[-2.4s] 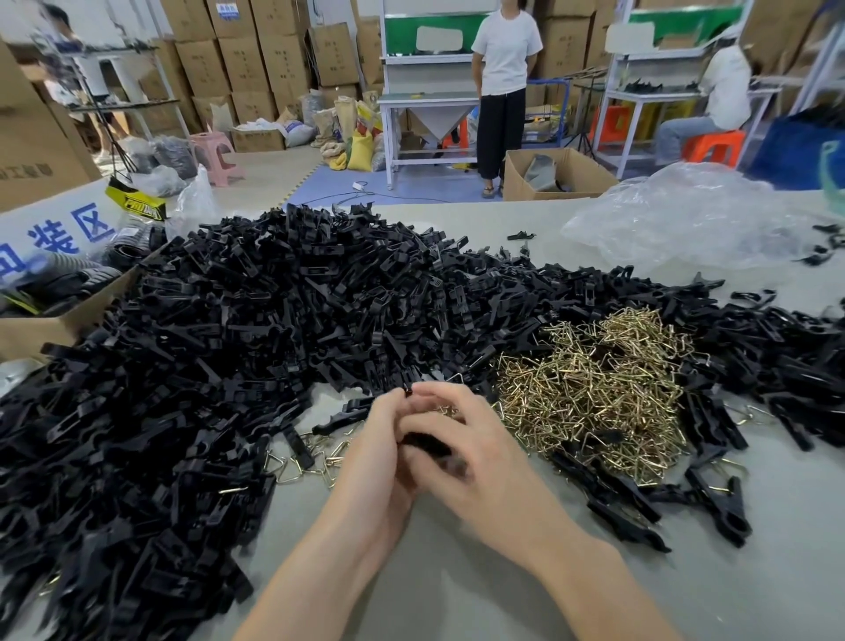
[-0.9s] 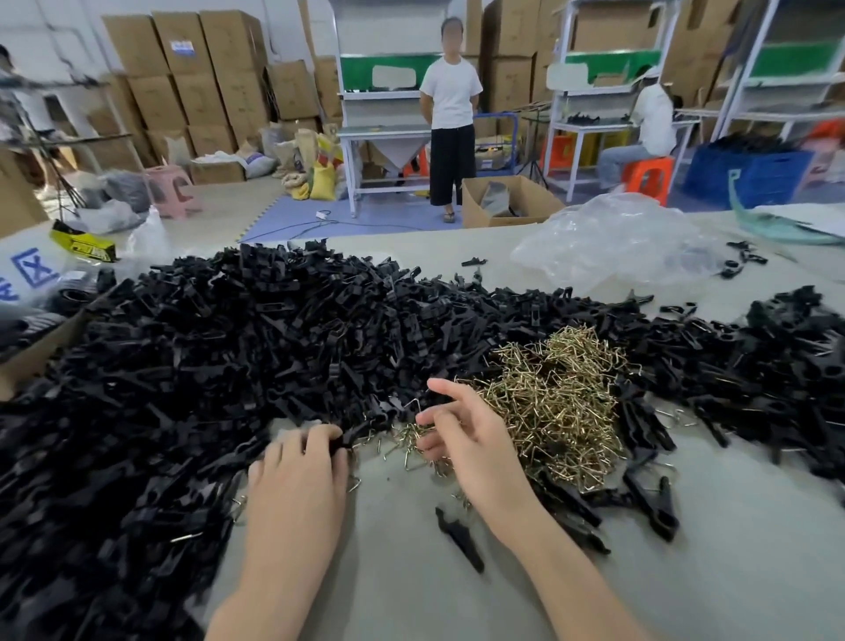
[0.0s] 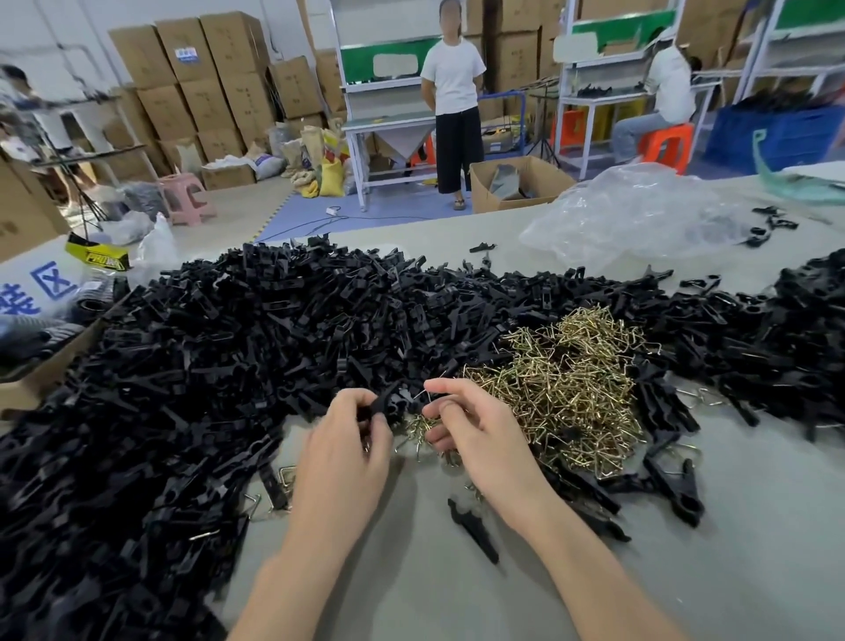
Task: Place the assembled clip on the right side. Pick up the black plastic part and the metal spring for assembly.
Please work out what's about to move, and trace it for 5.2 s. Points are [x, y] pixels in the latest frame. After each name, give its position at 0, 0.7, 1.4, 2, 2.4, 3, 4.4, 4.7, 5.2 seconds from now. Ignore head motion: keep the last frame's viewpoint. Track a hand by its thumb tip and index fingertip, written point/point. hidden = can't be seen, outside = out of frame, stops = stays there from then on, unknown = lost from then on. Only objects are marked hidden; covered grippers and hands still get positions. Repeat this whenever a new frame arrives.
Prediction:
black plastic clip half: [379, 402] [398, 417] [362, 411] [370, 425] [379, 424] [389, 421] [457, 378] stops
black plastic clip half: hidden [415, 408] [419, 403] [416, 402] [401, 412] [402, 420] [457, 388] stops
left hand: [382, 414]/[381, 405] [406, 425]/[409, 418] [371, 419]/[373, 396] [384, 424]/[398, 402] [378, 424]/[374, 383] [387, 423]/[407, 406] [430, 455]/[422, 449] [427, 458]/[428, 459] [422, 454]/[420, 455]
right hand: [446, 404]/[422, 385] [417, 403]/[396, 398] [422, 411]/[417, 382] [417, 420]/[416, 376] [405, 434]/[397, 387] [404, 440]/[396, 406] [467, 384]/[474, 365] stops

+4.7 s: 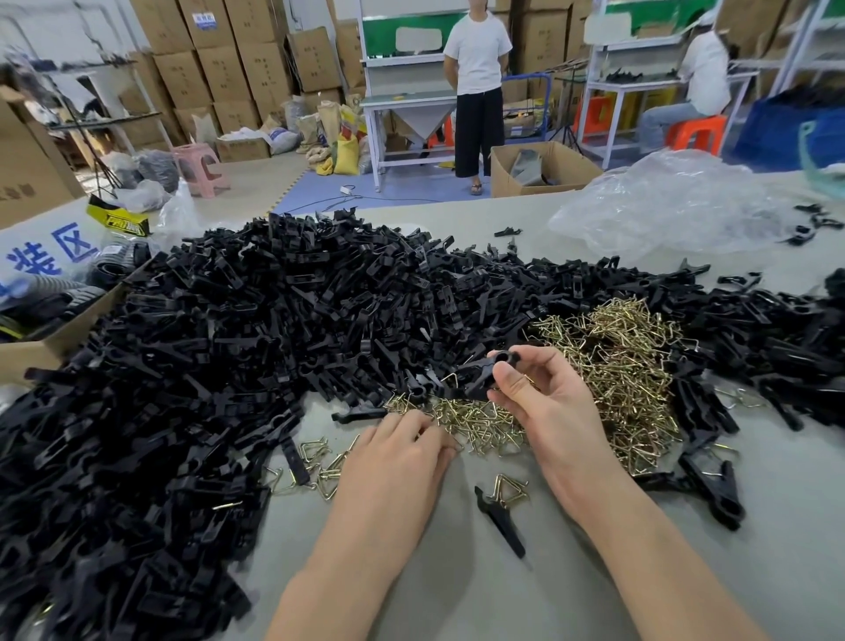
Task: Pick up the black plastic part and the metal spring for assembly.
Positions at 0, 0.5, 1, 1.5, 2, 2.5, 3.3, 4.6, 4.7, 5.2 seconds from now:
black plastic clip half: [486, 363] [487, 364] [464, 369] [443, 386] [442, 381] [438, 384] [441, 384] [433, 399] [432, 403] [429, 412]
black plastic clip half: [486, 374] [486, 374] [468, 381] [445, 399] [446, 394] [441, 397] [444, 397] [447, 410] [447, 413] [440, 421]
left hand: [453, 444]/[452, 444] [448, 439]/[445, 440] [412, 392]/[421, 423] [419, 397]/[428, 432] [411, 395]/[421, 428] [409, 399]/[419, 432] [413, 394]/[420, 424] [438, 408]/[463, 382] [438, 406]/[463, 380] [431, 410]/[461, 390]
right hand: [501, 372]/[504, 352] [500, 372]/[505, 352] [486, 383]/[493, 365] [464, 397]/[469, 378] [467, 395]/[472, 376] [458, 397]/[464, 377] [464, 400]/[469, 378] [457, 399]/[442, 375] [458, 404]/[437, 380] [455, 410]/[436, 389]

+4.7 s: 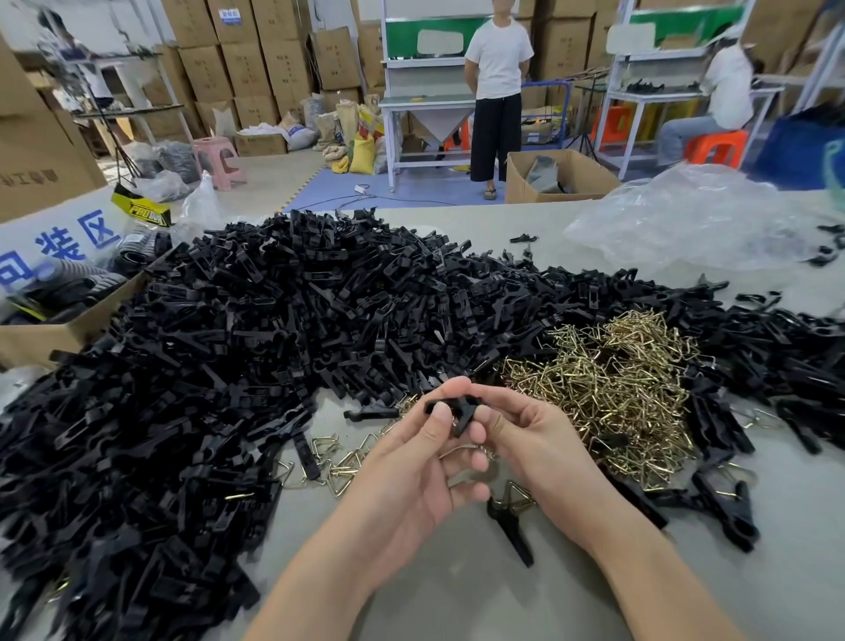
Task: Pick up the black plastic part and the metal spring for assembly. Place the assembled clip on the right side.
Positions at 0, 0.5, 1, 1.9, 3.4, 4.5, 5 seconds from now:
black plastic clip half: [448, 406] [444, 414] [444, 426] outside hidden hidden hidden
black plastic clip half: [462, 416] [455, 424] [453, 437] outside hidden hidden hidden
black plastic clip half: hidden hidden hidden hidden [502, 395] [488, 409] [481, 418]
black plastic clip half: hidden hidden hidden hidden [446, 406] [464, 405] [470, 420]
left hand: [455, 410]/[481, 385] [447, 413]/[478, 395] [443, 428]/[462, 410] [389, 414]/[400, 400] [431, 407]/[450, 381] [448, 410]/[454, 400] [483, 438]/[487, 408]
right hand: [473, 409]/[453, 383] [470, 415]/[452, 392] [464, 423]/[449, 408] outside/[825, 283] [489, 405]/[472, 393] [473, 420]/[457, 417] [471, 431]/[452, 414]

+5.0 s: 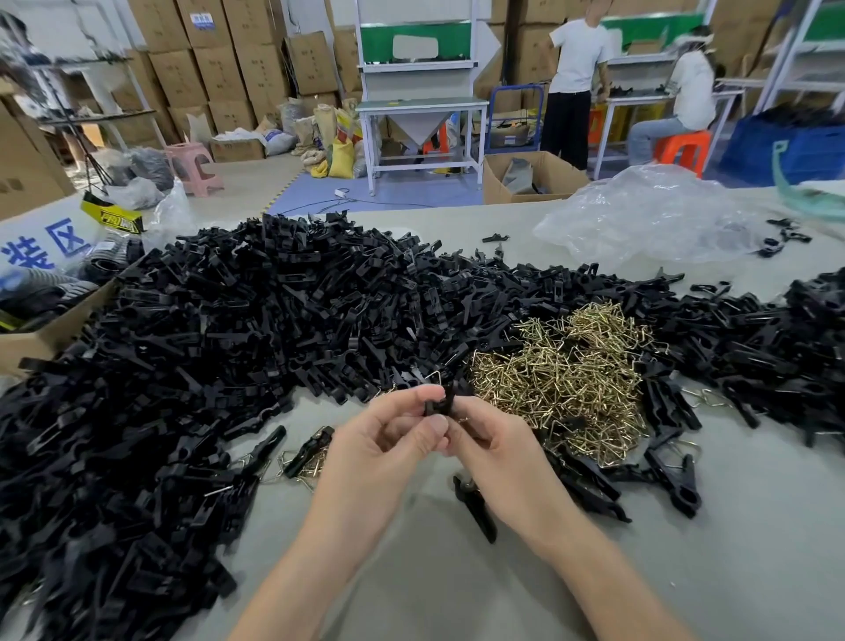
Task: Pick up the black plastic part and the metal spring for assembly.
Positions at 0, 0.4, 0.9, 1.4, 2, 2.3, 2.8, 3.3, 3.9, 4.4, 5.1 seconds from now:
black plastic clip half: [444, 404] [437, 410] [433, 418] [460, 392] [471, 379] [456, 382] [466, 379] [454, 389] [462, 385] [464, 385] [434, 421]
black plastic clip half: [433, 407] [411, 397] [414, 402] [454, 390] [466, 375] [451, 377] [459, 374] [449, 383] [458, 380] [460, 380] [431, 404]
brass wire spring: hidden hidden hidden hidden hidden [416, 404] [432, 395] [432, 397] hidden hidden [412, 408]
left hand: [444, 423]/[447, 394] [418, 405]/[423, 385] [416, 412]/[420, 386] [415, 412]/[419, 398] [434, 420]/[430, 424] [413, 407]/[412, 418] [437, 418]/[443, 386] [429, 406]/[438, 398] [441, 425]/[440, 431] [457, 503]/[449, 493] [403, 410]/[398, 400]
right hand: [436, 419]/[417, 402] [429, 419]/[411, 400] [427, 429]/[408, 410] [448, 411]/[451, 388] [458, 393]/[467, 374] [441, 407]/[438, 390] [452, 397]/[440, 378] [443, 411]/[435, 389] [448, 403]/[445, 385] [450, 403]/[450, 386] [423, 434]/[433, 405]

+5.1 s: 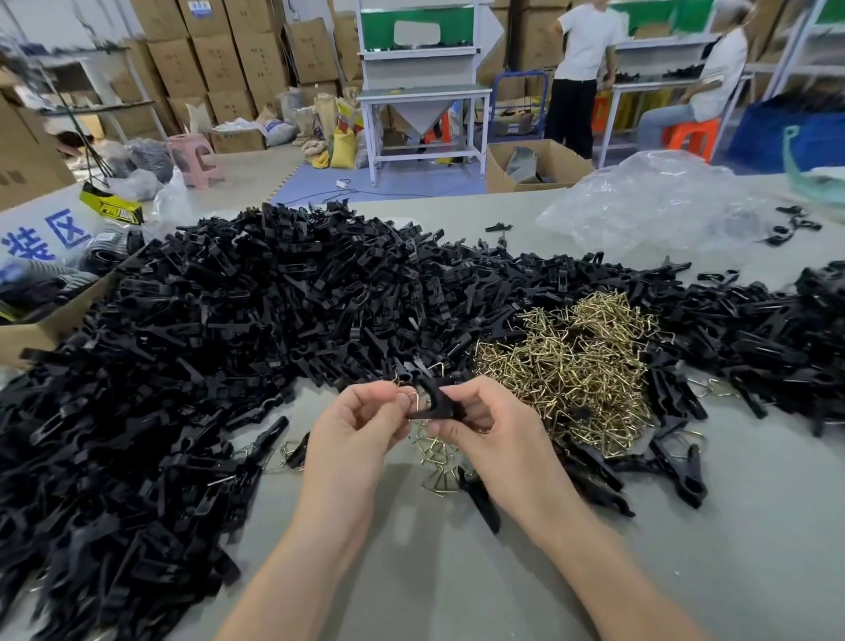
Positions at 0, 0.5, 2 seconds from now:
black plastic clip half: [434, 394] [430, 401] [427, 418]
left hand: [406, 400]/[401, 390] [402, 387]/[389, 380] [430, 380]/[471, 394]
right hand: [427, 424]/[436, 395] [416, 429]/[434, 410] [414, 429]/[397, 404]

